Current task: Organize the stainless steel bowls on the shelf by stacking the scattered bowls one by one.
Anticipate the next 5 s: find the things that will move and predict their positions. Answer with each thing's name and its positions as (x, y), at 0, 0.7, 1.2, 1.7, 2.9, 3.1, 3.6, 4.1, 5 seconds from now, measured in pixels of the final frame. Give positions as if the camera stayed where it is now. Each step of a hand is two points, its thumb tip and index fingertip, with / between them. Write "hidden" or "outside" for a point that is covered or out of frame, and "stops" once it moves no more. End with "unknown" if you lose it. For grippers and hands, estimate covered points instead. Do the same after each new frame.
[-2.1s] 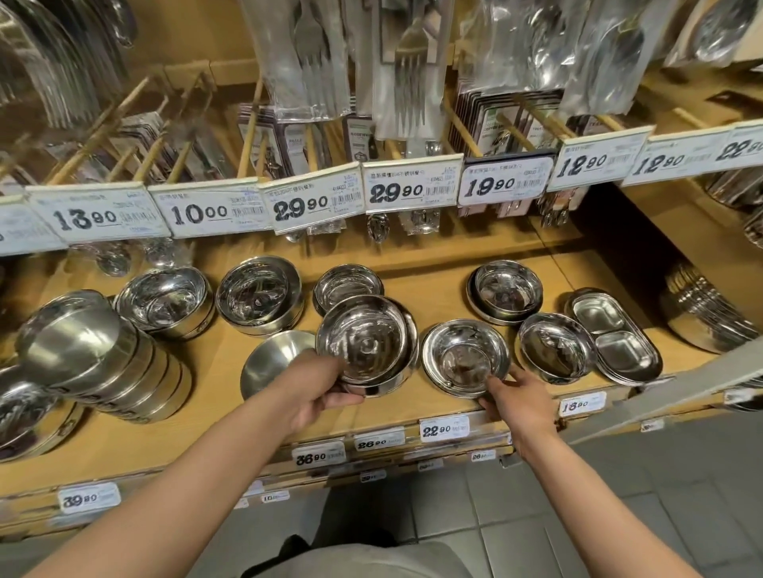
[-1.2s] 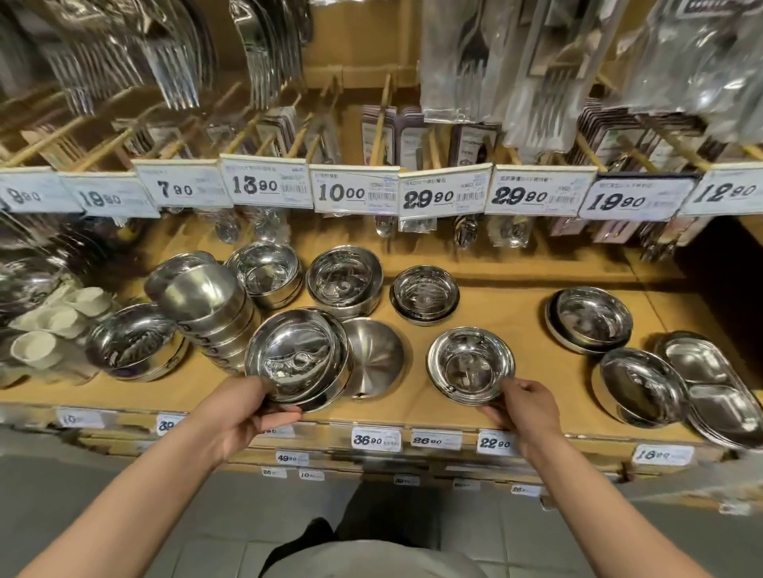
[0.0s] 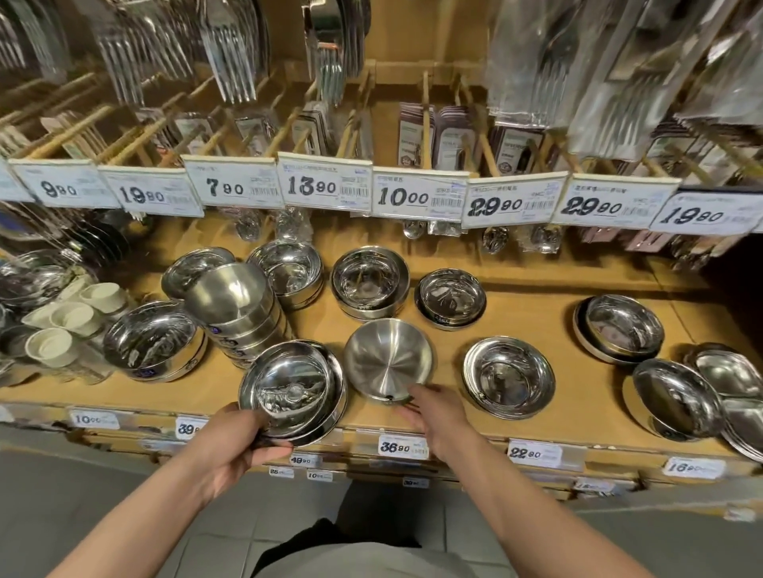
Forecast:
small polished steel bowl: (287, 387) (330, 366) (342, 361) (342, 356) (369, 333) (452, 358) (693, 445) (704, 438) (671, 380)
large polished steel bowl: (300, 397) (343, 377) (355, 373) (351, 368) (352, 362) stops
shallow wide-rimmed steel dish: (508, 377) (508, 377) (552, 369) (558, 364) stops
brushed steel bowl: (387, 359) (443, 367) stops
left hand: (274, 425)/(280, 420) (316, 402)/(324, 398) (326, 384)/(333, 392) (322, 362)/(313, 350) (337, 312)/(338, 305) (430, 324)/(433, 307) (712, 388)/(704, 371) (738, 380)/(720, 369) (661, 375)/(663, 387)
right hand: (400, 383)/(407, 387) (465, 395)/(470, 397) (561, 390)/(560, 399) (565, 387)/(567, 393) (560, 446)/(547, 449) (579, 432)/(566, 432) outside/(751, 416) outside/(747, 390) (723, 395)/(740, 400)

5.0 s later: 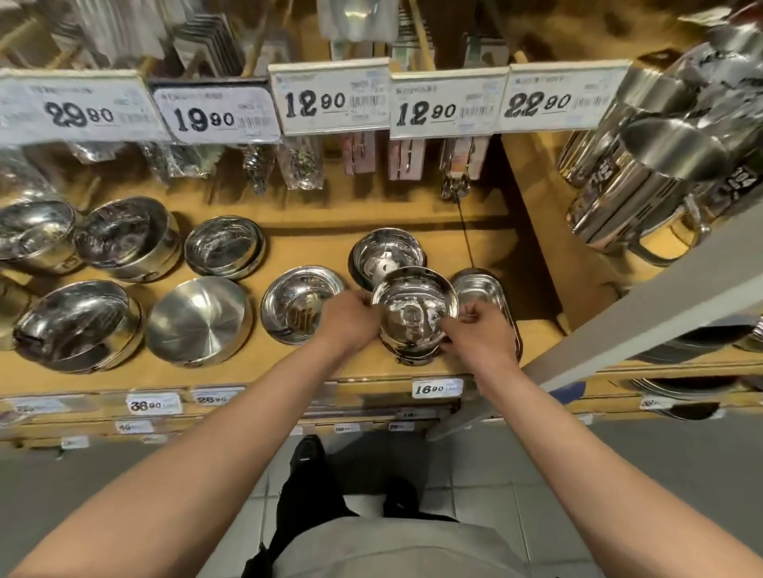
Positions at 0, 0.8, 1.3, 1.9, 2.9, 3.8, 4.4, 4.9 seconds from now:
small polished steel bowl: (415, 309) (416, 318) (410, 320) (413, 335) stops
small polished steel bowl: (389, 255) (389, 255) (389, 255) (388, 257) (454, 235) (413, 260) (389, 283) (399, 291)
shallow wide-rimmed steel dish: (383, 272) (383, 272) (383, 272) (383, 272) (389, 262) (296, 296) (306, 303) (286, 305)
left hand: (384, 305)/(384, 316) (383, 308)/(385, 302) (378, 312)/(375, 315) (289, 274)/(300, 273) (354, 251)/(357, 255) (255, 296)/(251, 296) (313, 268)/(310, 281) (352, 280)/(351, 285)
right hand: (439, 319)/(451, 322) (442, 323)/(450, 327) (438, 322)/(445, 314) (408, 260)/(419, 263) (471, 262)/(471, 249) (434, 287)/(431, 273) (414, 300)/(419, 286) (430, 287)/(438, 289)

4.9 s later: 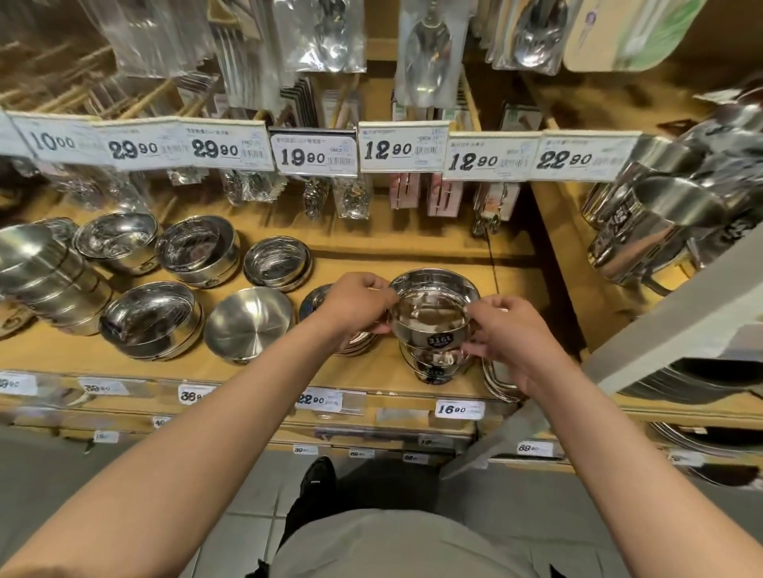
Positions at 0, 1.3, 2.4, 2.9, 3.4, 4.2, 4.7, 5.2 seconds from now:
small polished steel bowl: (434, 309) (442, 326) (442, 311) stops
shallow wide-rimmed steel dish: (328, 313) (328, 313) (308, 293) (271, 283) (192, 266) (245, 316) (223, 294) (181, 292)
left hand: (393, 296)/(392, 300) (407, 319)/(407, 312) (275, 279)/(283, 281) (243, 291)/(247, 280) (152, 275)/(153, 261) (201, 327)/(208, 315) (110, 310)/(109, 313) (124, 323)/(116, 329)
right hand: (463, 307)/(470, 310) (469, 329)/(483, 318) (354, 311)/(365, 295) (304, 294)/(308, 290) (221, 274)/(237, 262) (274, 320)/(283, 300) (238, 312)/(251, 286) (184, 312)/(209, 292)

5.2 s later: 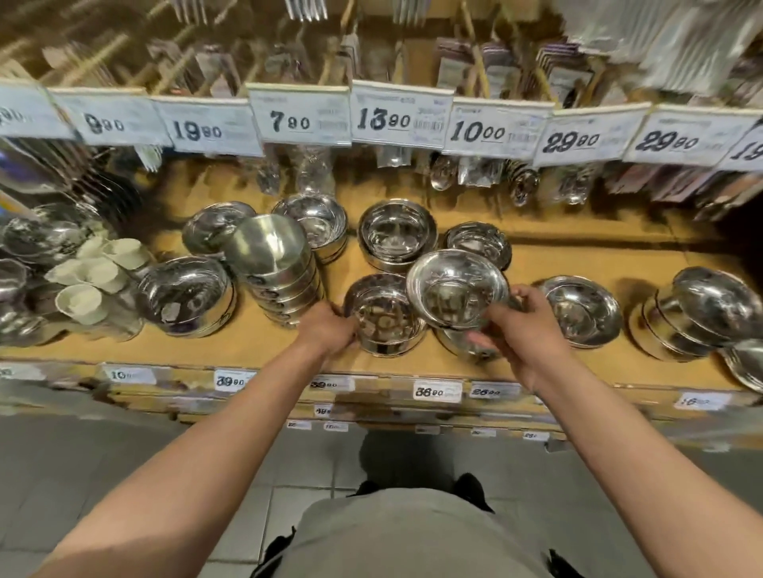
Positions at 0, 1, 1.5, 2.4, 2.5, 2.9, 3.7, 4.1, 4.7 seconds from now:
large polished steel bowl: (384, 312) (370, 287) (349, 287) (384, 293) (400, 294) (437, 305) (490, 319) (586, 341) (611, 334)
shallow wide-rimmed steel dish: (576, 311) (576, 311) (576, 311) (576, 311) (576, 311) (576, 311) (585, 316) (697, 260) (719, 283)
shallow wide-rimmed steel dish: (458, 290) (464, 289) (415, 303) (392, 314) (389, 315) (380, 319) stops
left hand: (361, 319)/(354, 326) (345, 307)/(339, 302) (323, 321)/(319, 302) (358, 322)/(353, 304) (376, 321)/(368, 302) (410, 330)/(403, 310) (460, 355)/(447, 326) (550, 366)/(528, 338) (569, 350)/(566, 341)
right hand: (478, 312)/(492, 289) (486, 311)/(504, 293) (426, 312)/(441, 292) (470, 316)/(459, 318) (487, 322)/(476, 321) (572, 342)/(578, 343) (602, 335)/(598, 338) (737, 296)/(729, 290) outside/(755, 320)

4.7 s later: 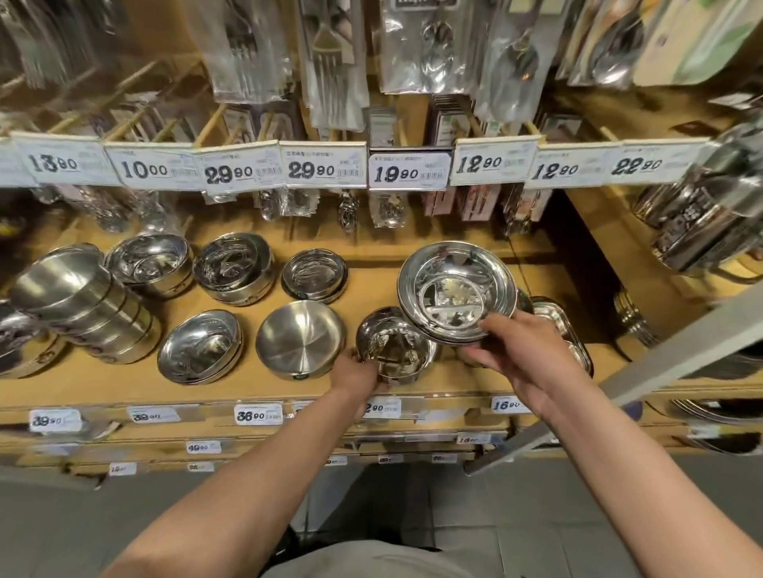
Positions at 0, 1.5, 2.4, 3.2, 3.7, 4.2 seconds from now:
large polished steel bowl: (396, 344) (408, 329) stops
shallow wide-rimmed steel dish: (457, 290) (195, 295) (250, 280) (201, 325) (214, 301) (201, 303)
shallow steel dish with sticker: hidden (186, 318) (185, 315) (195, 354) (207, 326) (194, 328)
left hand: (378, 363)/(375, 354) (134, 279)/(158, 281) (163, 344)/(186, 330) (164, 289)/(191, 320) (162, 307)/(176, 312) (157, 314)/(169, 313)
right hand: (474, 323)/(470, 320) (215, 314)/(209, 322) (255, 309)/(254, 304) (223, 314)/(222, 311) (240, 312)/(248, 302) (228, 310)/(229, 289)

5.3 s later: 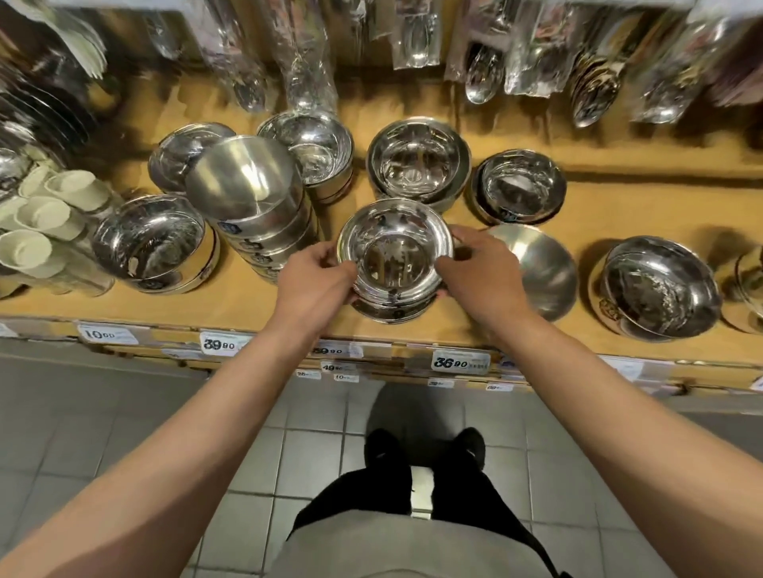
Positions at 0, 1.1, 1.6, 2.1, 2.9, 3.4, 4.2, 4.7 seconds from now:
shallow steel dish with sticker: (395, 277) (396, 290) (397, 296) stops
left hand: (357, 265)/(363, 248) (351, 275)/(345, 271) (358, 283)/(355, 257) (355, 282)/(340, 275) (347, 272)/(352, 264) (345, 275)/(347, 272) (340, 263)/(338, 255) (344, 269)/(341, 255)
right hand: (440, 257)/(425, 235) (432, 263)/(444, 274) (430, 261)/(440, 274) (427, 267)/(451, 275) (419, 268)/(433, 273) (425, 265)/(436, 272) (427, 264)/(440, 270) (425, 260)/(433, 246)

